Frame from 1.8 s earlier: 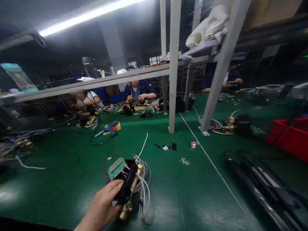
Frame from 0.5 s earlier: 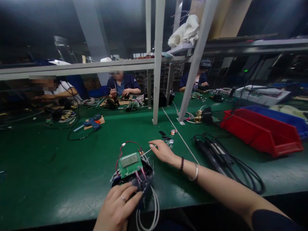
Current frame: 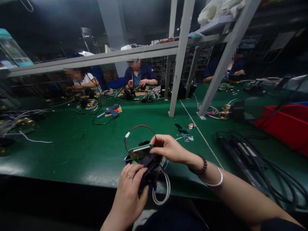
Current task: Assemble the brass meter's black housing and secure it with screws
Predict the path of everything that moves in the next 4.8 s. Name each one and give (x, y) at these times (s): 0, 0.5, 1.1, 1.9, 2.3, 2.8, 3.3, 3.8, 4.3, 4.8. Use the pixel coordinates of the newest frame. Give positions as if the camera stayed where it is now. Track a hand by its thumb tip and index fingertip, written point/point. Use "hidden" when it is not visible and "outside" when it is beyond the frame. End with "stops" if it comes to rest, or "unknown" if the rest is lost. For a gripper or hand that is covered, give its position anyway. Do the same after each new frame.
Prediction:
brass meter with black housing, circuit board and cables: (146, 167) (142, 167) (155, 162) (126, 158) (136, 157) (135, 158) (157, 171) (170, 189) (155, 178) (151, 170)
left hand: (138, 182)/(146, 171) (144, 179)/(144, 167) (153, 171)/(153, 167) (110, 158)/(106, 152) (126, 159)/(121, 154) (123, 163)/(117, 155) (141, 184)/(143, 171) (147, 199)/(148, 188) (128, 172)/(125, 171) (142, 163)/(142, 161)
right hand: (149, 151)/(152, 148) (145, 164)/(146, 164) (165, 143)/(165, 142) (153, 206)/(156, 211) (161, 152)/(159, 151) (160, 152)/(158, 152) (163, 166)/(155, 162) (172, 175)/(166, 171) (159, 171)/(162, 172) (155, 176)/(151, 170)

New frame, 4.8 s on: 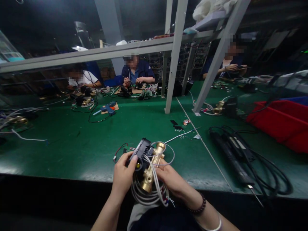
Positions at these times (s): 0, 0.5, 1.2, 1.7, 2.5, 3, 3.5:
brass meter with black housing, circuit board and cables: (146, 164) (141, 160) (147, 157) (143, 154) (143, 158) (150, 159) (149, 166)
left hand: (137, 157)/(137, 155) (126, 155)/(126, 156) (134, 150)/(135, 151) (133, 150)/(134, 149) (133, 162)/(134, 161) (149, 174)/(149, 169) (150, 179)/(151, 174)
right hand: (150, 169)/(146, 164) (167, 136)/(168, 135) (159, 167)/(159, 150) (157, 156)/(155, 162) (161, 164)/(159, 173) (151, 169)/(148, 177) (140, 152)/(148, 160)

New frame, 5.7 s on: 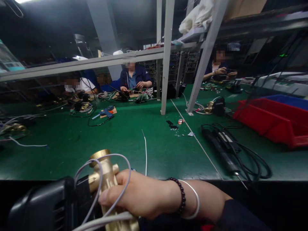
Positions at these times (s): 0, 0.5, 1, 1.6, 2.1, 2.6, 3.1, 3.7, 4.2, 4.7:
brass meter with black housing, circuit board and cables: (84, 199) (161, 182) (185, 166) (149, 168) (155, 167) (145, 159) (148, 158) (151, 159) stops
right hand: (94, 208)/(107, 207) (158, 173)/(159, 175) (185, 175)/(178, 159) (151, 171)/(149, 170) (156, 166)/(145, 164) (145, 154)/(142, 152) (149, 138)/(159, 142) (166, 173)/(171, 179) (151, 170)/(149, 172) (154, 176)/(149, 174)

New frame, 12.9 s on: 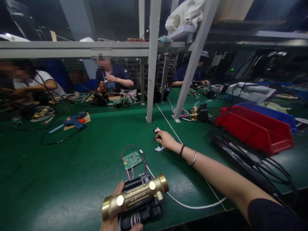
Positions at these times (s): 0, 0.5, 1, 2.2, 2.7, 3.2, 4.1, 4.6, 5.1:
small black plastic cover plate: (158, 145) (158, 157) (138, 222) hidden hidden hidden hidden hidden hidden
black electric screwdriver: (236, 160) (236, 160) (236, 160) (236, 160) (236, 160) (236, 160) (236, 160) (236, 160) (251, 166)
left hand: (133, 219)/(119, 185) (133, 216)/(120, 187) (137, 220)/(124, 203) unknown
right hand: (154, 139)/(155, 138) (164, 167)/(156, 148) outside/(139, 227) (144, 223)/(140, 224) (170, 172)/(164, 172) (168, 144)/(169, 146) (142, 221)/(143, 221) (211, 166)/(200, 162) (233, 161)/(226, 150)

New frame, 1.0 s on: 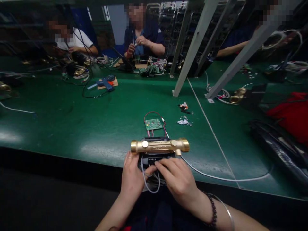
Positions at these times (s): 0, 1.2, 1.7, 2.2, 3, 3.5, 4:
black electric screwdriver: (277, 151) (277, 151) (277, 151) (277, 151) (277, 151) (277, 151) outside
right hand: (162, 170)/(155, 165) (160, 164)/(155, 165) (191, 138)/(185, 137) (192, 118)/(193, 120) (158, 162)/(158, 163) (243, 146)/(229, 140) (283, 148)/(276, 137)

